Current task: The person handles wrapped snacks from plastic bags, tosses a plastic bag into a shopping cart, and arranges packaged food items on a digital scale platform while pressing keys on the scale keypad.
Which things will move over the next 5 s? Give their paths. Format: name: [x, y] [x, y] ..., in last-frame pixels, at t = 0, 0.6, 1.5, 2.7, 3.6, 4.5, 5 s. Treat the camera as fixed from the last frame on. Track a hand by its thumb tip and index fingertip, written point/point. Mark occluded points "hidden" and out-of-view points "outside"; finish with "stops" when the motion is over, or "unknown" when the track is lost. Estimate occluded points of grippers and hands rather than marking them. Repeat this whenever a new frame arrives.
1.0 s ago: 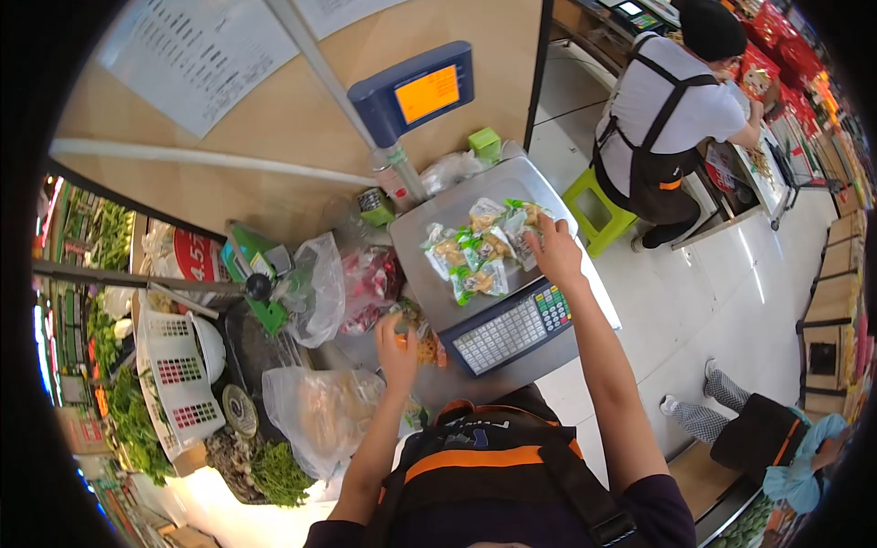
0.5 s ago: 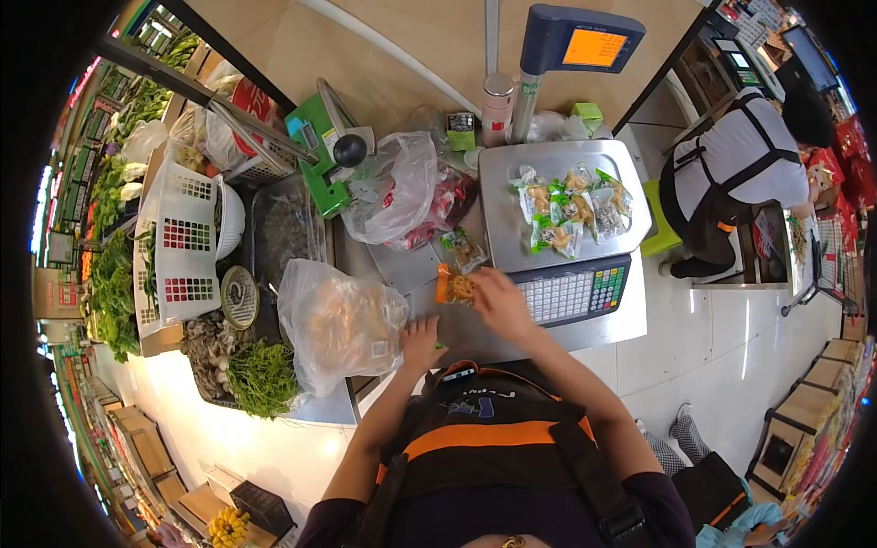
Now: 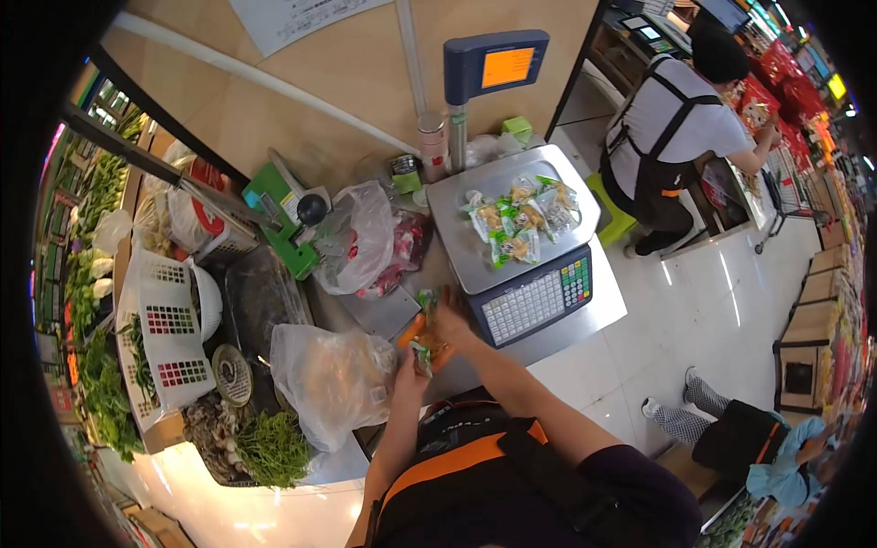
orange snack packet: [421, 337] [424, 336] [416, 334] [518, 237] [519, 211] stops
green-edged clear snack packet: [428, 303] [444, 334] [526, 326] [645, 186] [576, 155] [612, 163] [593, 161]
green-edged clear snack packet: [421, 359] [427, 338] [414, 328] [510, 231] [506, 212] [526, 219] [526, 219]
left hand: [408, 346]/[416, 344] [436, 346]/[411, 337] [416, 343]/[401, 323] [524, 238]/[500, 232] [536, 231]/[518, 193] [531, 277]/[511, 245] [529, 283]/[511, 249]
right hand: [433, 317]/[444, 287] [460, 347]/[460, 338] [532, 323]/[528, 318] [642, 195]/[637, 186] [557, 169]/[561, 162] [595, 177]/[595, 169] [583, 171]/[586, 154]

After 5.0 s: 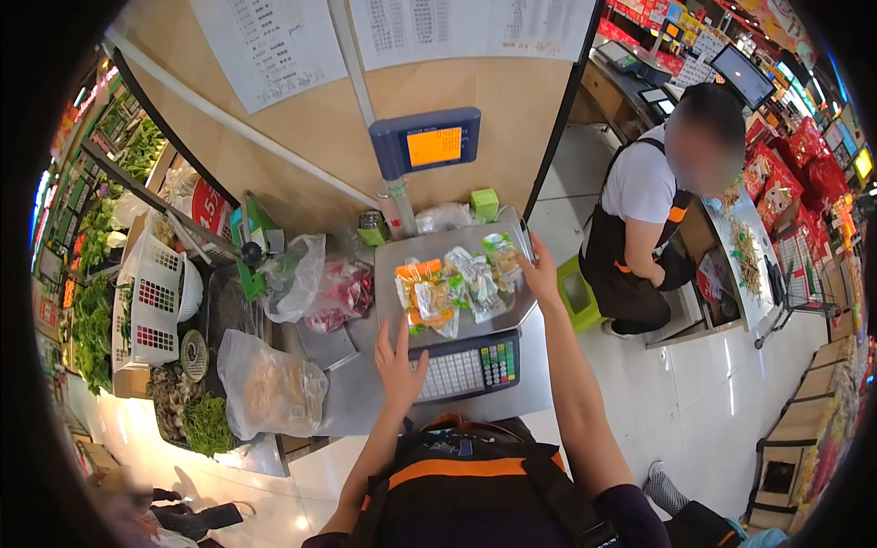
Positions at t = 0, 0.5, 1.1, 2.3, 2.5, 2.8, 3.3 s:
orange snack packet: [425, 292] [425, 291] [415, 304] [441, 304] stops
green-edged clear snack packet: [434, 296] [431, 295] [394, 291] [408, 280] stops
left hand: [424, 355]/[406, 321] [450, 329]/[442, 291] [387, 305]/[379, 301] [422, 305]/[417, 284] [418, 321]/[414, 302] [432, 369]/[437, 360] [464, 433]/[472, 424]
right hand: [521, 255]/[531, 237] [501, 270]/[508, 247] [502, 274]/[503, 261] [506, 285]/[512, 259] [520, 287]/[524, 269] [545, 328]/[550, 316] [533, 474]/[535, 469]

